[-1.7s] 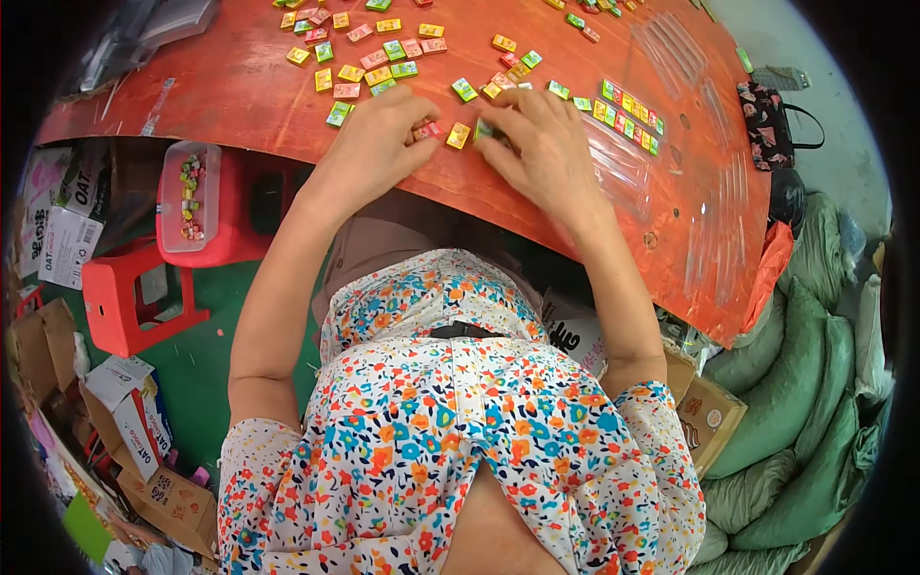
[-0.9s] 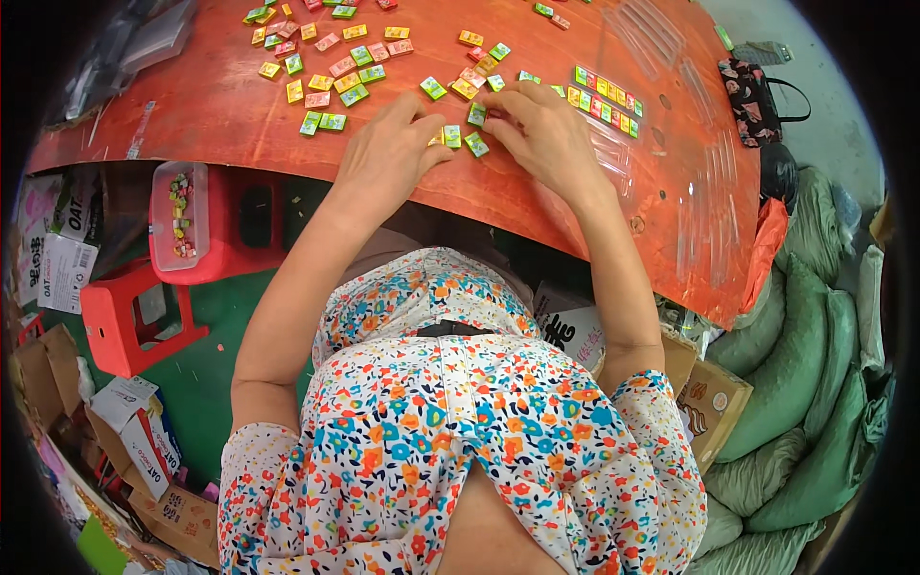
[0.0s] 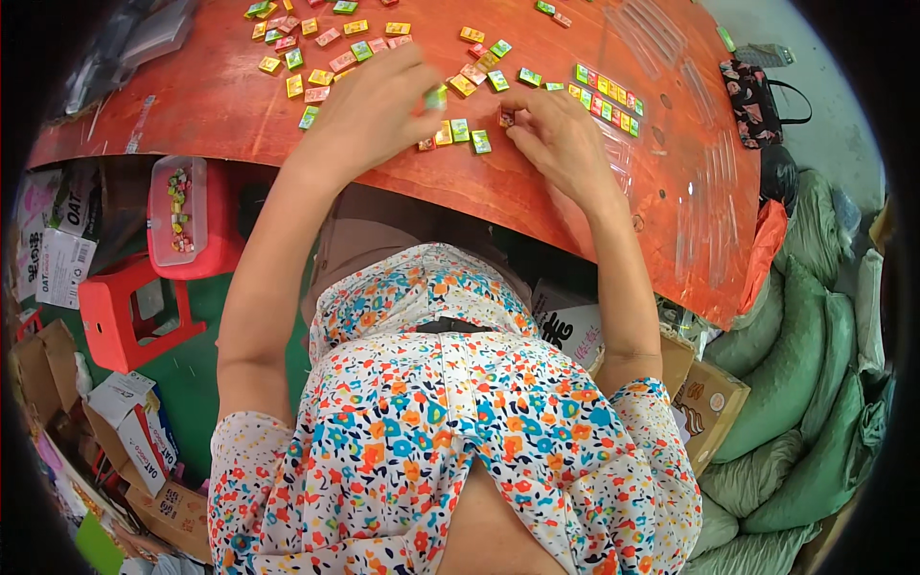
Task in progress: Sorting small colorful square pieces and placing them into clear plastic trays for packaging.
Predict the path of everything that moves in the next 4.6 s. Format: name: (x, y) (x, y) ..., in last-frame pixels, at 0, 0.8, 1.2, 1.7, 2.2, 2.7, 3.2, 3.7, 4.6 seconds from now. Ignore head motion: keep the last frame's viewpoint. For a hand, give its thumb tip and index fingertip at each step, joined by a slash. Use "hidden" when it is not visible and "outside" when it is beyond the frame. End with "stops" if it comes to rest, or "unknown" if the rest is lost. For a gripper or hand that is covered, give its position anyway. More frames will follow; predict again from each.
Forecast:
red square piece: (427, 142) (427, 142) (427, 142) (427, 142) (427, 142) (427, 142) (427, 142) (427, 142) (459, 138)
yellow square piece: (443, 134) (443, 134) (443, 134) (443, 134) (443, 134) (443, 134) (443, 134) (443, 134) (478, 135)
green square piece: (460, 131) (460, 131) (460, 131) (460, 131) (460, 131) (460, 131) (460, 131) (460, 131) (488, 136)
green square piece: (480, 141) (480, 141) (437, 143) (383, 148) (376, 89) (372, 68) stops
green square piece: (436, 98) (414, 141) (413, 140) (411, 140) (411, 140) (411, 140) (411, 140) (411, 140) (440, 138)
red square piece: (506, 118) (501, 115) (501, 120) (483, 123) (487, 123) (482, 123) (476, 128) (478, 127) (489, 136)
yellow square piece: (461, 85) (461, 85) (461, 85) (461, 85) (461, 85) (426, 113) (390, 146) (397, 147) (416, 145)
left hand: (432, 111)/(425, 94) (421, 154)/(416, 124) (485, 156)/(475, 134) (388, 161)/(374, 140) (380, 104)/(370, 79) (470, 86)/(454, 74) (389, 153)/(392, 133) (404, 165)/(398, 127) (437, 152)/(434, 125)
right hand: (517, 125)/(510, 103) (507, 119)/(495, 97) (508, 122)/(497, 96) (496, 126)/(479, 104) (498, 127)/(483, 104) (496, 128)/(486, 102) (487, 135)/(479, 110) (493, 90)/(478, 66) (498, 145)/(497, 120)

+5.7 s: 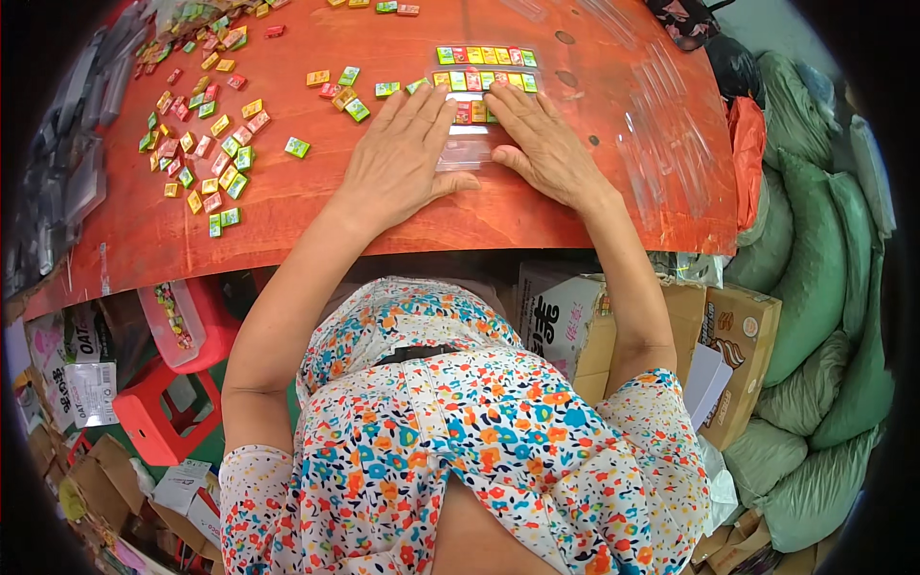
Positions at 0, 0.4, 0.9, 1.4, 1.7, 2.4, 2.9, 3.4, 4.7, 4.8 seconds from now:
green square piece: (296, 147) (296, 147) (296, 147) (296, 147) (300, 161) (311, 197) (306, 193) stops
yellow square piece: (344, 98) (344, 98) (344, 98) (344, 98) (344, 98) (321, 184) (321, 174) stops
red square piece: (329, 89) (329, 89) (329, 89) (329, 89) (331, 108) (338, 159) stops
green square piece: (356, 109) (356, 109) (356, 109) (356, 109) (356, 109) (358, 133) (359, 148) (365, 146) (356, 153) (353, 156)
yellow square piece: (318, 78) (318, 78) (318, 78) (318, 78) (318, 78) (318, 78) (318, 78) (345, 84) hidden hidden
pink square piece: (257, 121) (257, 121) (257, 121) (257, 121) (257, 121) (257, 121) (257, 121) (257, 121) (303, 189) (307, 191)
left hand: (469, 180)/(446, 97) (472, 186)/(447, 101) (331, 178)/(282, 128) (302, 162)/(271, 131) (319, 154)/(311, 143) (335, 192)/(313, 170) (349, 177)/(329, 158) (332, 152)/(306, 140) (310, 200)/(302, 176) (313, 203)/(303, 181)
right hand: (489, 152)/(487, 94) (481, 165)/(477, 102) (381, 112)/(364, 76) (362, 92)/(344, 75) (360, 92)/(334, 84) (361, 151)/(338, 126) (376, 141)/(359, 118) (362, 88)/(346, 76) (381, 156)/(361, 127) (381, 159)/(362, 131)

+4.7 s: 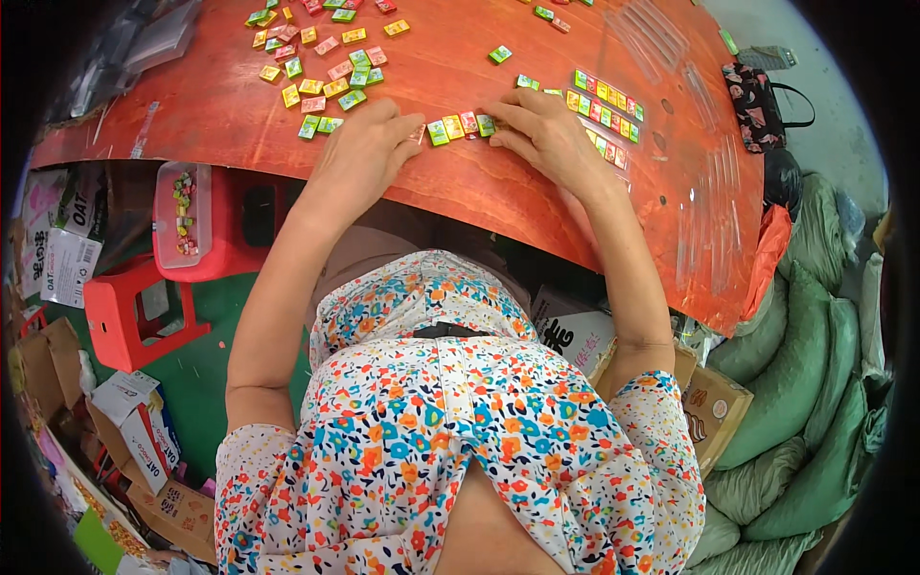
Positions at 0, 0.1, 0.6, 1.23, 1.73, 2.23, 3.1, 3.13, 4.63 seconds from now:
clear plastic tray: (574, 167) (574, 167) (574, 167) (574, 167) (574, 167) (574, 167) (574, 167) (574, 167) (571, 192)
green square piece: (437, 132) (437, 132) (437, 132) (437, 132) (437, 132) (433, 130) (589, 170) (590, 171) (570, 188)
yellow square piece: (453, 126) (453, 126) (453, 126) (453, 126) (453, 126) (447, 125) (597, 174) (598, 174) (578, 193)
red square piece: (469, 122) (469, 122) (469, 122) (469, 122) (469, 122) (463, 124) (606, 176) (607, 177) (588, 198)
green square piece: (486, 125) (482, 127) (480, 127) (480, 127) (480, 127) (479, 127) (620, 181) (621, 182) (601, 206)
yellow square piece: hidden hidden (493, 129) (498, 129) (502, 128) hidden hidden hidden (600, 208)
pink square piece: (417, 134) (416, 138) (408, 136) (415, 134) (419, 132) hidden hidden hidden (543, 177)
green square piece: (528, 82) (528, 82) (526, 85) (404, 132) (401, 134) hidden hidden hidden (530, 170)
left hand: (415, 147)/(416, 122) (415, 152)/(412, 127) (426, 149)/(421, 110) (389, 162)/(376, 115) (409, 156)/(402, 112) (429, 149)/(424, 120) (564, 176)/(571, 154) (562, 177)/(568, 152) (527, 168)/(511, 161)
right hand: (493, 138)/(487, 105) (492, 141)/(486, 109) (524, 97)/(524, 71) (401, 139)/(406, 117) (501, 140)/(500, 100) (475, 140)/(467, 103) (606, 188)/(611, 161) (606, 189)/(611, 161) (609, 202)/(620, 186)

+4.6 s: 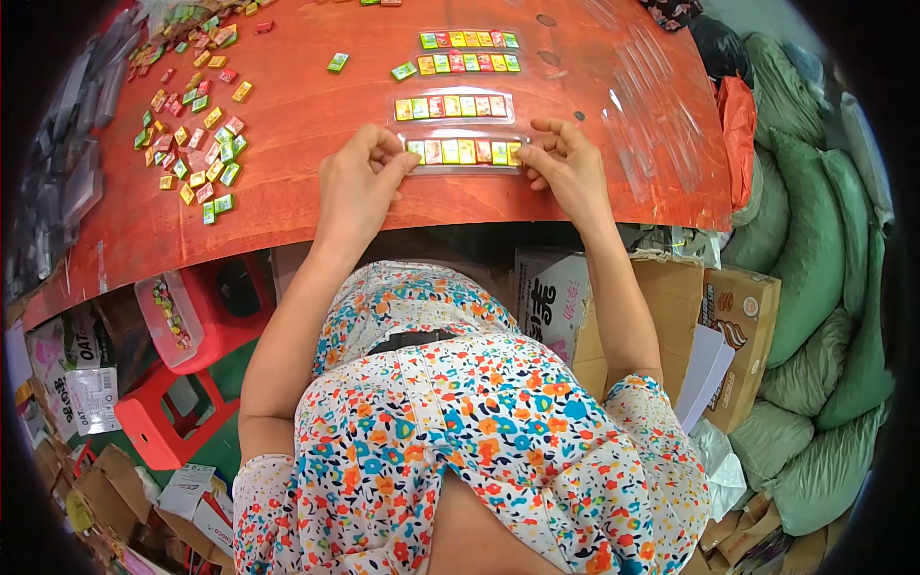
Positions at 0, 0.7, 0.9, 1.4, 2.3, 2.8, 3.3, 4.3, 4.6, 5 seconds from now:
clear plastic tray with colorful pieces: (469, 40) (469, 40) (469, 40) (469, 40) (469, 40) (469, 40) (479, 39) (655, 292) (612, 329) (607, 307)
clear plastic tray with colorful pieces: (469, 63) (469, 63) (469, 63) (469, 63) (469, 63) (474, 51) (479, 42) (654, 293) (612, 329) (607, 307)
clear plastic tray: (453, 106) (453, 106) (453, 106) (454, 107) (458, 103) (466, 61) (483, 35) (658, 294) (614, 330) (609, 307)
clear plastic tray: (463, 152) (454, 104) (460, 107) (460, 109) (458, 104) (466, 61) (480, 36) (658, 292) (614, 329) (608, 306)
green square piece: (450, 151) (449, 105) (455, 109) (454, 113) (451, 105) (458, 62) hidden hidden hidden hidden
yellow square piece: (466, 151) (465, 106) (470, 109) (470, 111) (465, 105) (473, 62) hidden hidden hidden hidden
red square piece: (483, 151) (481, 106) (486, 109) (486, 111) (481, 104) (488, 63) hidden hidden hidden hidden
green square piece: (499, 152) (496, 109) (500, 110) (501, 111) hidden hidden hidden hidden hidden hidden
pink square piece: (433, 151) (432, 106) (438, 110) (439, 114) (435, 108) (443, 63) hidden hidden hidden hidden
green square piece: (415, 151) (416, 108) (424, 113) (421, 117) hidden hidden hidden hidden hidden hidden
green square piece: (402, 70) (402, 70) (402, 70) (358, 70) (370, 69) stops
left hand: (411, 151)/(395, 151) (410, 102)/(392, 98) (411, 99)/(394, 92) (375, 83)/(366, 71) (418, 108)/(392, 93) (431, 63)/(401, 55) (435, 38)/(409, 38) (563, 228)/(593, 183) (534, 223)/(586, 185) (524, 226)/(581, 180)
right hand: (520, 142)/(529, 121) (501, 105)/(511, 90) (505, 103)/(518, 87) (504, 102)/(516, 88) (501, 102)/(522, 84) (505, 65)/(529, 57) (514, 39)/(527, 44) (662, 318)/(655, 307) (612, 341)/(608, 339) (609, 317)/(605, 316)

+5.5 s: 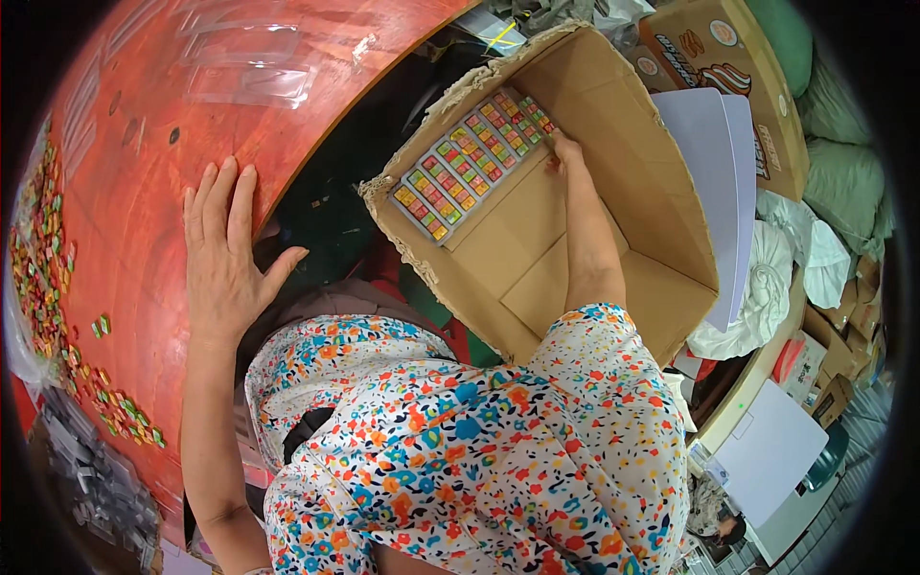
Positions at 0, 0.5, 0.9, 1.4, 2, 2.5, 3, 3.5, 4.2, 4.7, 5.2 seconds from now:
clear plastic tray with colorful pieces: (538, 118) (525, 94) hidden hidden hidden hidden hidden hidden hidden hidden hidden
clear plastic tray with colorful pieces: (538, 118) (525, 94) hidden hidden hidden hidden hidden hidden hidden hidden hidden
clear plastic tray: (538, 118) (525, 94) hidden hidden hidden hidden hidden hidden hidden hidden hidden
clear plastic tray: (538, 116) (525, 94) hidden hidden hidden hidden hidden hidden hidden hidden hidden
empty clear plastic tray: hidden hidden hidden hidden (211, 35) (243, 6) (216, 64) (164, 301) (167, 295) (172, 311) (151, 288)
empty clear plastic tray: hidden hidden hidden hidden hidden outside (251, 16) (150, 273) (145, 280) (142, 271) (124, 180)
empty clear plastic tray: hidden hidden hidden hidden hidden outside outside (109, 236) (132, 207) (103, 236) (100, 150)
left hand: (290, 243)/(247, 163) (296, 233)/(250, 147) (330, 224)/(286, 146) (143, 351)/(105, 364) (128, 368)/(105, 369) (132, 373)/(108, 380) (132, 373)/(109, 380) (136, 369)/(113, 378) (215, 295)/(174, 278) (205, 314)/(173, 301) (136, 296)/(105, 284)
right hand: (550, 123)/(548, 136) (556, 103)/(555, 109) (559, 69)/(567, 55) (110, 291)/(95, 278) (127, 208)/(97, 177) (269, 33)/outside (232, 66)/(238, 3) (153, 272)/(121, 227) (125, 146)/(117, 158) (142, 245)/(115, 248) (107, 243)/(92, 233)

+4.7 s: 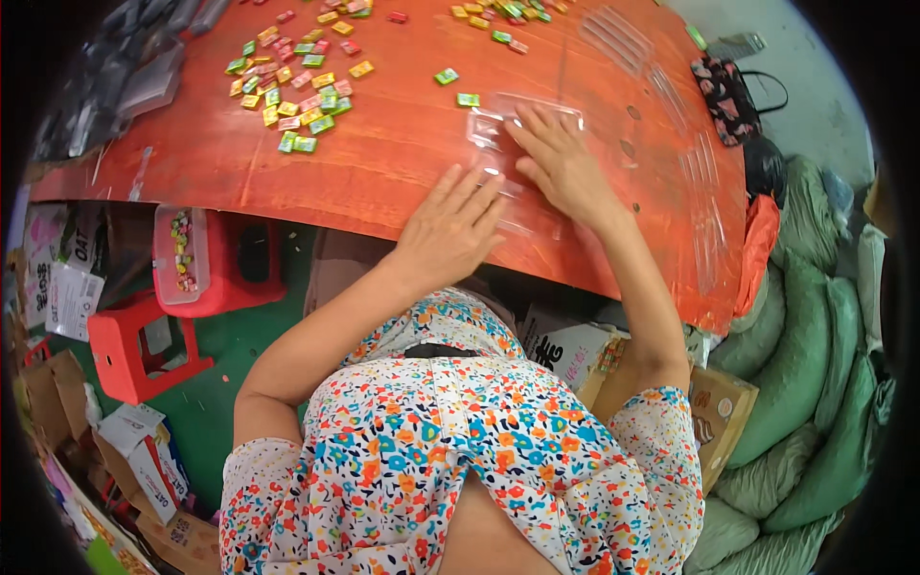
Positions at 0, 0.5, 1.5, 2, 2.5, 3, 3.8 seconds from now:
empty clear plastic tray: (517, 218) (528, 194) (528, 194) (528, 194) (528, 194) (528, 194) hidden
empty clear plastic tray: (503, 158) (566, 136) stops
empty clear plastic tray: (535, 118) (596, 118) stops
left hand: (496, 236)/(496, 202) (477, 148)/(488, 110) (380, 161)/(383, 129) (352, 170)/(359, 146) (365, 157)/(369, 136) (371, 156)/(375, 131) (378, 181)/(358, 159)
right hand: (523, 157)/(514, 121) (519, 114)/(518, 87) (374, 106)/(356, 64) (438, 112)/(438, 93) (424, 112)/(423, 96) (465, 86)/(459, 74) (406, 144)/(399, 123)

